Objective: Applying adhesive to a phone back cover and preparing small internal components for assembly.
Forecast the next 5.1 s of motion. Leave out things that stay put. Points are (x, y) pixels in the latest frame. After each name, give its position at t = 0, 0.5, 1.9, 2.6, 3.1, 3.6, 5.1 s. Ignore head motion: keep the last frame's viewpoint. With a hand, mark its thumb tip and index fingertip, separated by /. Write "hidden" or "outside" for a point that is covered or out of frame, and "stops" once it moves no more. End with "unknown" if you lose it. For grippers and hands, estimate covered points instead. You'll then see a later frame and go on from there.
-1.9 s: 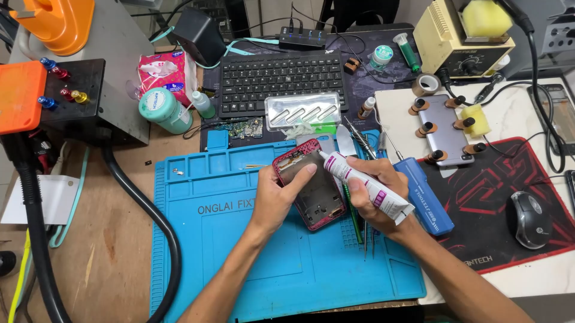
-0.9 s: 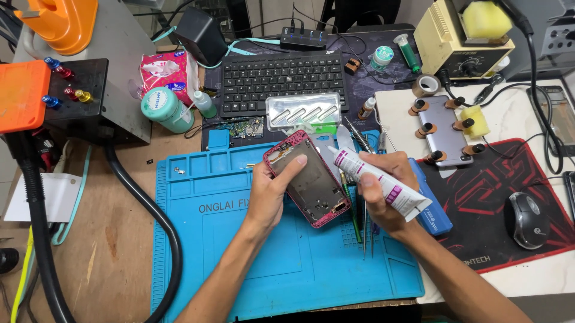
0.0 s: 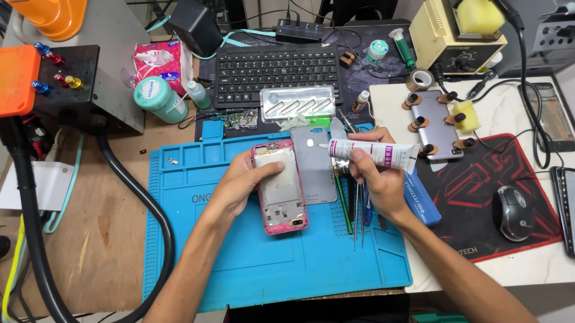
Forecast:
pink opened phone body: (279, 187) (271, 188) stops
white and purple adhesive tube: (371, 153) (347, 160) (313, 153) (313, 156) (312, 160) (315, 161) (315, 168)
left hand: (289, 163)/(283, 152) (269, 164)/(263, 161) (262, 131)/(272, 126) (257, 130)/(267, 126) (262, 133)/(272, 130) (258, 130)/(269, 127) (255, 132)/(266, 128)
right hand: (354, 149)/(350, 138) (331, 158)/(327, 148) (295, 150)/(296, 151) (296, 154)/(295, 155) (295, 160)/(295, 161) (299, 160)/(299, 161) (300, 168)/(300, 168)

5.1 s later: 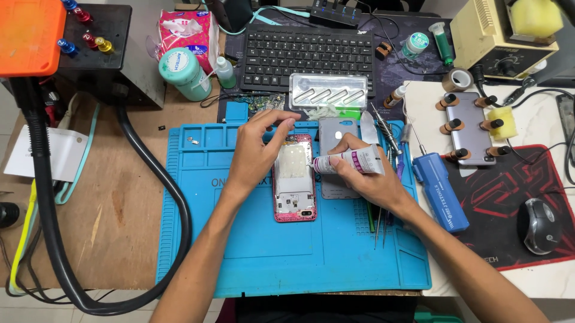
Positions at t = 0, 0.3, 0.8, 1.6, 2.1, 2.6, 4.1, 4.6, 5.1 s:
white and purple adhesive tube: (348, 161) (347, 164) (349, 168) (349, 175) (351, 180) (352, 185) (307, 143) (306, 145) (303, 133)
left hand: (292, 118)/(303, 115) (292, 118)/(304, 114) (291, 119)/(303, 115) (292, 121)/(304, 117) (289, 120)/(300, 116) (287, 120)/(299, 116) (237, 114)/(259, 106) (243, 115)/(263, 107) (290, 158)/(299, 119)
right hand: (332, 160)/(330, 160) (329, 165)/(329, 165) (332, 168)/(331, 167) (332, 175)/(330, 176) (334, 180)/(332, 181) (336, 185)/(334, 187) (288, 139)/(292, 147) (288, 143)/(292, 150) (287, 143)/(296, 131)

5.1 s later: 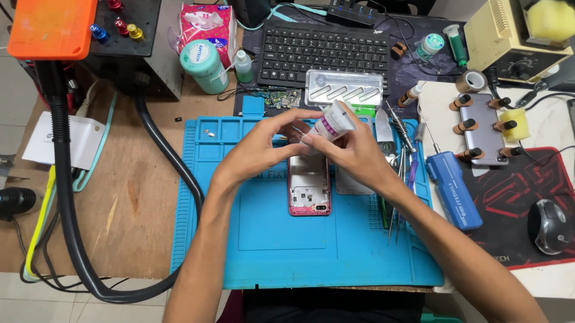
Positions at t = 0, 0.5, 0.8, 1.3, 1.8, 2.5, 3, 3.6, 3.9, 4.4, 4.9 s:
white and purple adhesive tube: (327, 126) (270, 97) (257, 108) (262, 124) (263, 127) (266, 130) (265, 129) (268, 134) (270, 136) (271, 139) (271, 141)
left hand: (315, 149)/(325, 111) (293, 120)/(270, 79) (271, 115)/(254, 93) (279, 126)/(272, 113) (281, 128)/(275, 116) (283, 130)/(278, 118) (283, 131)/(279, 119) (286, 137)/(282, 125) (286, 137)/(283, 126) (286, 141)/(282, 129) (288, 143)/(284, 131)
right hand: (310, 135)/(318, 124) (363, 135)/(361, 114) (369, 143)/(367, 128) (368, 147)/(365, 132) (367, 148)/(364, 133) (370, 148)/(366, 136) stops

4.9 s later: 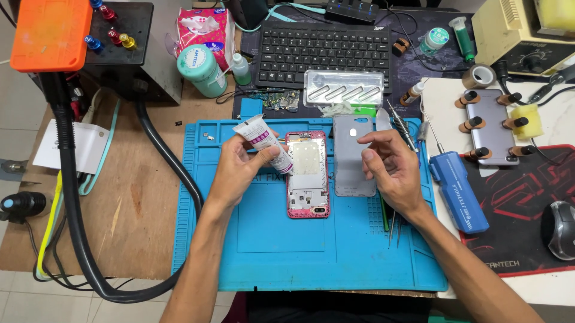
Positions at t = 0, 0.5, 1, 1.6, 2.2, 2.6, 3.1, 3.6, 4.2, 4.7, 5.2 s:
white and purple adhesive tube: (265, 144) (266, 147) (268, 150) (273, 154) (268, 153) (269, 154) (273, 160) (276, 164) (276, 165) (274, 159) (335, 156)
left hand: (282, 146)/(278, 134) (282, 149)/(280, 136) (284, 153)/(281, 140) (287, 161)/(284, 146) (281, 159)/(281, 144) (284, 162)/(283, 146) (288, 166)/(288, 150) (294, 172)/(293, 154) (293, 173)/(293, 155) (289, 166)/(288, 150) (347, 167)/(336, 151)
right hand: (367, 149)/(361, 140) (366, 150)/(360, 140) (366, 151)/(362, 140) (366, 150)/(362, 140) (367, 150)/(362, 140) (368, 149)/(363, 139) (368, 149)/(363, 139) (369, 150)/(363, 139) (368, 149)/(363, 139) (368, 150)/(362, 139) (343, 185)/(340, 161)

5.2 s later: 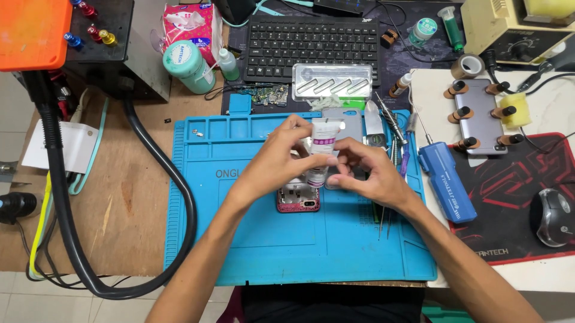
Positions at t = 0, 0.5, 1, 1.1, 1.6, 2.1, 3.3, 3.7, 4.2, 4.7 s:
white and purple adhesive tube: (322, 149) (427, 122) (436, 120) (454, 120) (433, 128) (410, 142) (405, 148) stops
grey phone back cover: (346, 139) (346, 139) (348, 151) (352, 148) (318, 142) (327, 157) (337, 162) (338, 158) stops
left hand: (332, 159)/(322, 145) (344, 121)/(341, 95) (347, 150)/(344, 97) (354, 143)/(353, 103) (334, 119)/(335, 104) (307, 109)/(356, 118) (320, 130)/(350, 107) (323, 129)/(352, 102) (318, 126)/(346, 98) (323, 132)/(349, 101)
right hand: (331, 178)/(327, 154) (417, 110)/(420, 113) (436, 108)/(431, 104) (456, 104)/(443, 99) (437, 114)/(429, 100) (406, 130)/(393, 119) (400, 135)/(390, 127) (401, 135)/(391, 128) (401, 136)/(390, 128) (403, 136)/(395, 125)

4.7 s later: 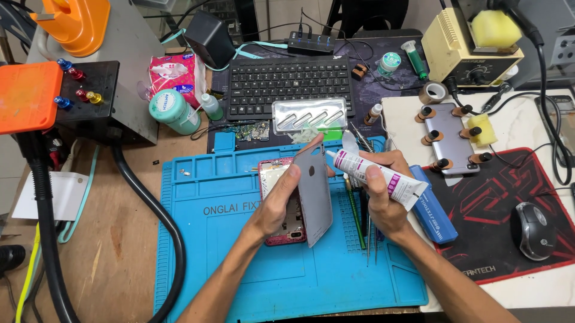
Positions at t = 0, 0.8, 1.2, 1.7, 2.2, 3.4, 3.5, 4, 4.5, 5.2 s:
white and purple adhesive tube: (379, 177) (375, 181) (374, 181) (375, 183) (371, 185) (368, 188) (368, 187) (368, 189) stops
grey phone back cover: (314, 195) (311, 192) (311, 191) (310, 191) (310, 190) (304, 184) (304, 184) (304, 184) (302, 183) (298, 181)
left hand: (295, 171)/(319, 139) (294, 167)/(317, 132) (294, 169)/(316, 135) (292, 166)/(313, 131) (291, 165)/(311, 129) (277, 163)/(301, 126) (278, 162)/(301, 124) (277, 161)/(300, 124) (273, 162)/(297, 123) (267, 160)/(291, 121)
right hand: (373, 166)/(366, 156) (368, 171)/(361, 160) (369, 170)/(362, 160) (369, 174)/(363, 162) (365, 175)/(359, 164) (359, 178)/(352, 170) (359, 177)/(353, 169) (360, 179)/(353, 171) (359, 180)/(352, 172) (358, 184)/(351, 176)

